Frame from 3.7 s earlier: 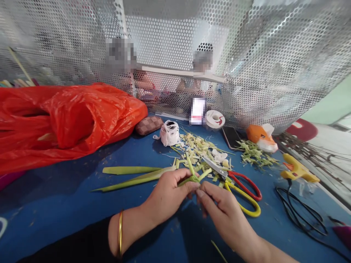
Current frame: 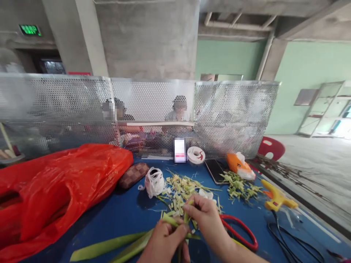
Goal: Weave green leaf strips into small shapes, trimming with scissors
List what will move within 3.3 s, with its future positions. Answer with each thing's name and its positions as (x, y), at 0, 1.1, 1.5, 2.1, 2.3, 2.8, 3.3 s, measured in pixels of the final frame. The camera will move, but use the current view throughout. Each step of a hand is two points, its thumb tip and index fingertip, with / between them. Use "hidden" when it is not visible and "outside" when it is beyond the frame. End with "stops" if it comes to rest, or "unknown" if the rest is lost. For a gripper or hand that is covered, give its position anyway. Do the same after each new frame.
woven green leaf strip piece: (184, 226) (178, 206) (176, 206) (175, 202) (177, 207) (177, 211) (177, 213)
left hand: (192, 222)/(189, 240) (186, 212)/(187, 202) (183, 209)/(184, 201) (178, 203)/(180, 201) (183, 211)/(182, 205) (183, 211)/(181, 209) (182, 212)/(182, 209)
right hand: (184, 205)/(188, 213) (178, 218)/(177, 234) (179, 227)/(173, 232) (189, 209)/(191, 208) (185, 207)/(192, 226) (181, 227)/(185, 244) (179, 232)/(180, 247)

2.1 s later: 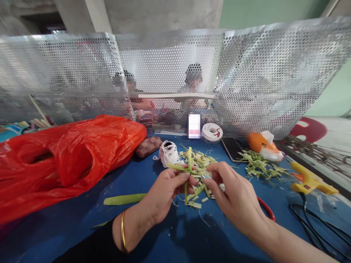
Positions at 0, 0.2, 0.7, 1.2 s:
woven green leaf strip piece: (189, 172) (191, 177) (191, 180) (191, 182)
left hand: (193, 173)/(195, 172) (198, 180)/(197, 176) (197, 181)/(195, 179) (196, 182)/(195, 179)
right hand: (204, 179)/(206, 179) (199, 178)/(206, 194) (196, 194)/(199, 209) (193, 198)/(194, 210)

